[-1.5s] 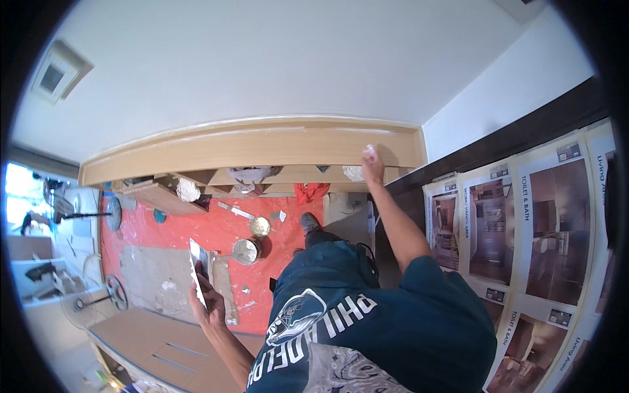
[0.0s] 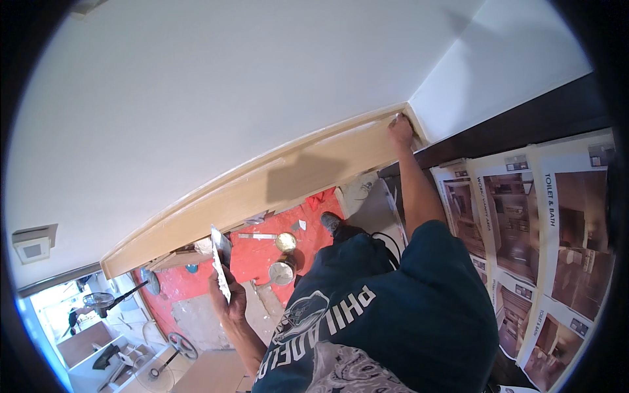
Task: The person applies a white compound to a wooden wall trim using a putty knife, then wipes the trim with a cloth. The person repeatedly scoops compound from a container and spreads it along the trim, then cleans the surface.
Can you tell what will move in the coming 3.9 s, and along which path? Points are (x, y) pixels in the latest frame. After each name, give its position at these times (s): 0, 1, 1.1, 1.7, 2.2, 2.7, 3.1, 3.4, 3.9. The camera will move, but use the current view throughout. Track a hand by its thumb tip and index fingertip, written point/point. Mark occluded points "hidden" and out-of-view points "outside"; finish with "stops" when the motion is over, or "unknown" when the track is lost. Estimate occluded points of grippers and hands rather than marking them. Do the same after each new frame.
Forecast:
pair of metal putty scraper blades: (221, 259) (222, 256) (223, 256) (220, 254) (220, 252) (213, 281) (214, 295) (207, 296) (211, 299)
left hand: (214, 270)/(218, 254) (215, 265)/(220, 250) (216, 265)/(221, 250) (212, 263)/(218, 248) (211, 264)/(217, 248) (206, 294)/(210, 277) (209, 303)/(211, 288) (204, 310)/(205, 294) (208, 313)/(208, 297)
right hand: (394, 120)/(399, 116) (385, 125)/(386, 119) (383, 125)/(384, 119) (389, 124)/(391, 120) (347, 137)/(349, 131) (291, 164)/(294, 152) (308, 154)/(307, 147) (273, 170)/(273, 159) (309, 147)/(304, 148)

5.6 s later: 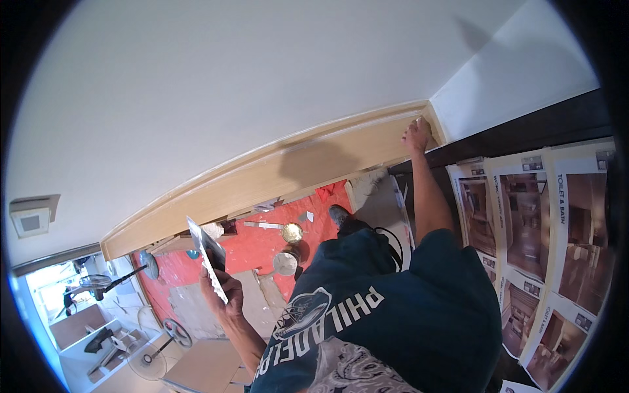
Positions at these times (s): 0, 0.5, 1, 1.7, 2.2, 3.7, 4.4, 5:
pair of metal putty scraper blades: (208, 255) (223, 246) (226, 268) (250, 308) (227, 318) (263, 289) (285, 252) (290, 260)
left hand: (203, 271)/(207, 254) (217, 255)/(223, 238) (217, 282)/(222, 262) (243, 315)/(246, 303) (218, 325)/(225, 312) (244, 294)/(261, 274) (263, 255)/(278, 243) (282, 271)/(287, 262)
right hand: (408, 124)/(413, 116) (410, 116)/(407, 120) (334, 138)/(337, 135) (261, 302)/(233, 280) (290, 319)/(257, 317) (328, 332)/(294, 348) (350, 303)/(318, 302) (434, 131)/(426, 116)

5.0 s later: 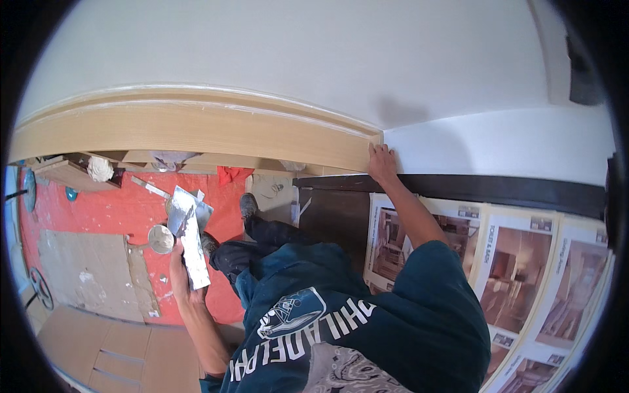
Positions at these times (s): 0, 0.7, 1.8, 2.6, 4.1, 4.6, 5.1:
pair of metal putty scraper blades: (191, 232) (201, 220) (189, 237) (186, 235) (185, 223) (184, 220) (237, 200)
left hand: (179, 243)/(187, 233) (188, 233)/(196, 223) (177, 250)/(185, 239) (175, 247)/(182, 239) (171, 232)/(178, 225) (168, 229)/(177, 223) (219, 200)/(231, 197)
right hand: (373, 159)/(372, 144) (373, 155)/(372, 150) (378, 148)/(377, 143) (379, 163)/(379, 160) (374, 170)/(375, 168) (359, 194)/(358, 186) (273, 227)/(262, 184)

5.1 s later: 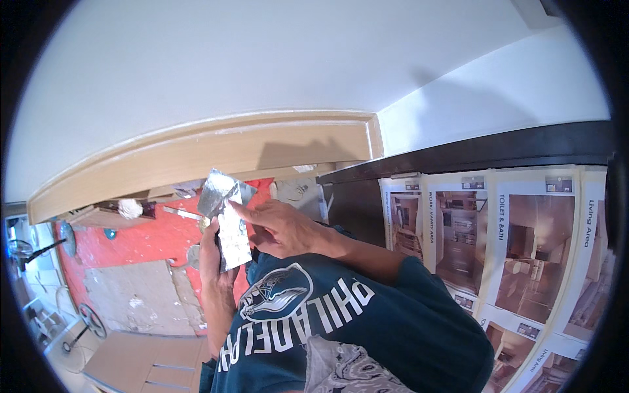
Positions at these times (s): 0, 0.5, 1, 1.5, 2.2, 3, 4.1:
pair of metal putty scraper blades: (229, 216) (197, 229) (221, 231) (207, 252) (209, 252) (231, 224) (234, 215)
left hand: (213, 220)/(224, 215) (187, 238)/(195, 229) (209, 239)/(218, 233) (197, 259)/(202, 253) (197, 259)/(202, 255) (216, 228)/(230, 222) (217, 216)/(233, 206)
right hand: (259, 235)/(231, 203) (357, 140)/(359, 132) (369, 133)/(371, 133) (372, 133)/(375, 132) (373, 151)/(376, 152) (269, 241)/(256, 197) (284, 212)/(264, 212)

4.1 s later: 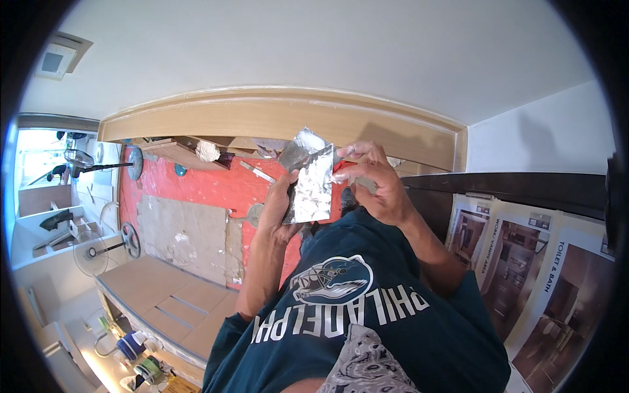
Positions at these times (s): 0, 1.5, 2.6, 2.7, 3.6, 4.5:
pair of metal putty scraper blades: (310, 177) (267, 181) (258, 205) (259, 204) (271, 200) (240, 190)
left hand: (293, 172)/(311, 169) (248, 183)/(261, 178) (243, 207)/(256, 202) (243, 206)/(257, 202) (254, 201)/(270, 194) (230, 198)/(239, 185)
right hand: (358, 186)/(339, 178) (347, 183)/(351, 181) (297, 209)/(272, 212) (299, 208)/(273, 211) (317, 193)/(291, 194) (428, 140)/(447, 141)

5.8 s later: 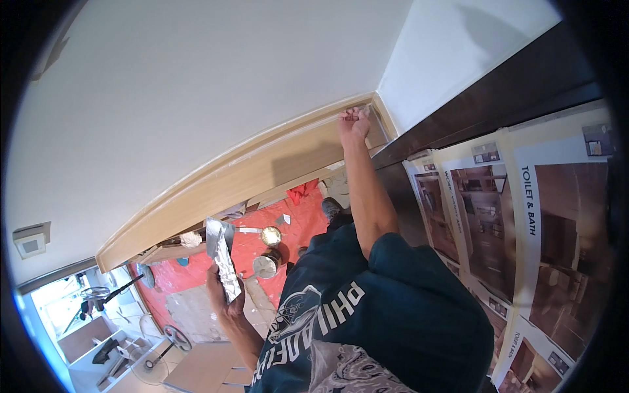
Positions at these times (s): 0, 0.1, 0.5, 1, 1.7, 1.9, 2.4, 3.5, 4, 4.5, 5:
pair of metal putty scraper blades: (222, 255) (223, 255) (221, 246) (219, 244) (220, 243) (218, 250) (222, 257) (244, 236) (243, 244) (246, 226) (200, 250)
left hand: (214, 263)/(221, 256) (215, 262)/(221, 256) (214, 254)/(219, 248) (210, 250)/(217, 243) (211, 248)/(218, 240) (210, 255)/(216, 248) (214, 263)/(220, 257) (231, 243)/(241, 235) (236, 249)/(242, 243) (235, 233)/(242, 225) (196, 263)/(200, 240)
right hand: (362, 111)/(362, 107) (362, 106)/(361, 105) (363, 97)/(364, 100) (365, 110)/(360, 111) (365, 93)/(365, 94) (366, 92)/(366, 92) (363, 110)/(367, 105) (355, 126)/(363, 106) (372, 112)/(376, 95) (271, 244)/(243, 212) (340, 124)/(340, 120)

